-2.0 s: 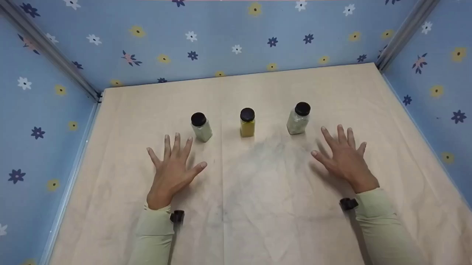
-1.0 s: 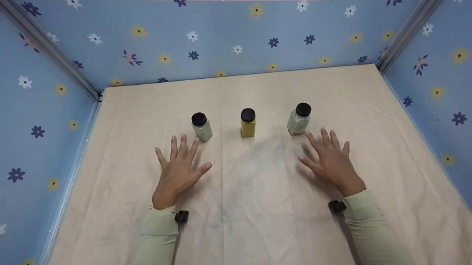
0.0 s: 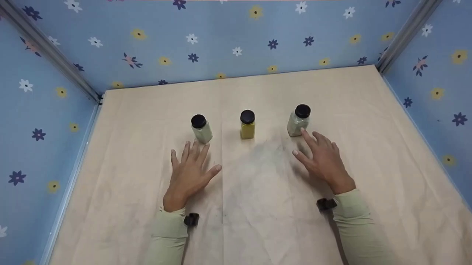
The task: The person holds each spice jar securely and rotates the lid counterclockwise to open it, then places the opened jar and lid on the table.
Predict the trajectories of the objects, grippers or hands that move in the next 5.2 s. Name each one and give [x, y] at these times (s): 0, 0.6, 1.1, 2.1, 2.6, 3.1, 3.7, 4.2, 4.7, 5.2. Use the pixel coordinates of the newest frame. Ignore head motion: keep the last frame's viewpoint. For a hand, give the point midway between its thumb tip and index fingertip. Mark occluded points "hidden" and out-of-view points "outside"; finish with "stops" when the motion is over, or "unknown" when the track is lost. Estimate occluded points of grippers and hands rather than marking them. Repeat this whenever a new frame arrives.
left hand: [209, 151] [215, 155] [218, 156] [235, 156] [241, 154] [246, 151] [259, 143] [266, 139] [270, 132] [273, 124]
right hand: [293, 138] [296, 131] [302, 122] stops

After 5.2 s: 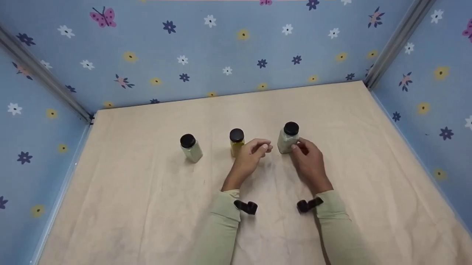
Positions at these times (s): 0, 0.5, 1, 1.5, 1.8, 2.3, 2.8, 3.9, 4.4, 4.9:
left hand: [263, 142] [264, 140] [270, 130] [275, 125] [276, 123] [281, 121] [281, 124] stops

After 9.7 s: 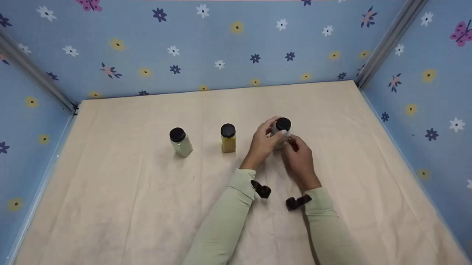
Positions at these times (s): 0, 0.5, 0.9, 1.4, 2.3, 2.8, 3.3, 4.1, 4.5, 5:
black round jar lid: [283, 124] [284, 123] [281, 121] [274, 124] [267, 135] [265, 140] [264, 146] [264, 156] [264, 163] [264, 168]
left hand: [277, 120] [277, 119] [275, 118] [268, 120] [263, 131] [260, 137] [260, 142] [261, 153] [262, 159] [261, 162]

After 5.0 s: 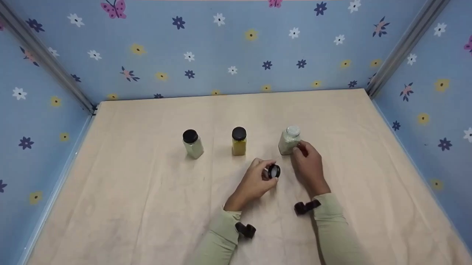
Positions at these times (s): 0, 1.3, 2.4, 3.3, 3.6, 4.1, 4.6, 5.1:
black round jar lid: [274, 172] [275, 175] [281, 175] [285, 176] [285, 176] [286, 176] stops
left hand: [271, 165] [271, 170] [277, 169] [280, 172] stops

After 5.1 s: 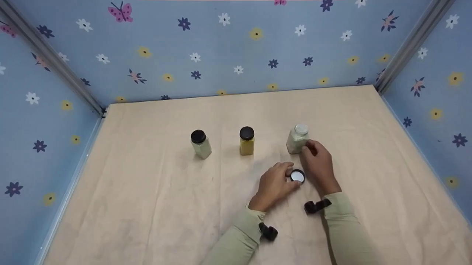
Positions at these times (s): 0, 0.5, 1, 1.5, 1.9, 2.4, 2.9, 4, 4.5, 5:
left hand: [291, 170] [287, 168] [275, 162] [262, 161] [255, 159] [250, 158] [247, 155] [237, 152] [235, 150] [233, 150]
right hand: [298, 140] [300, 141] [302, 145] [296, 146] [293, 147] [285, 147] [270, 144] [252, 142] [249, 142] [246, 140]

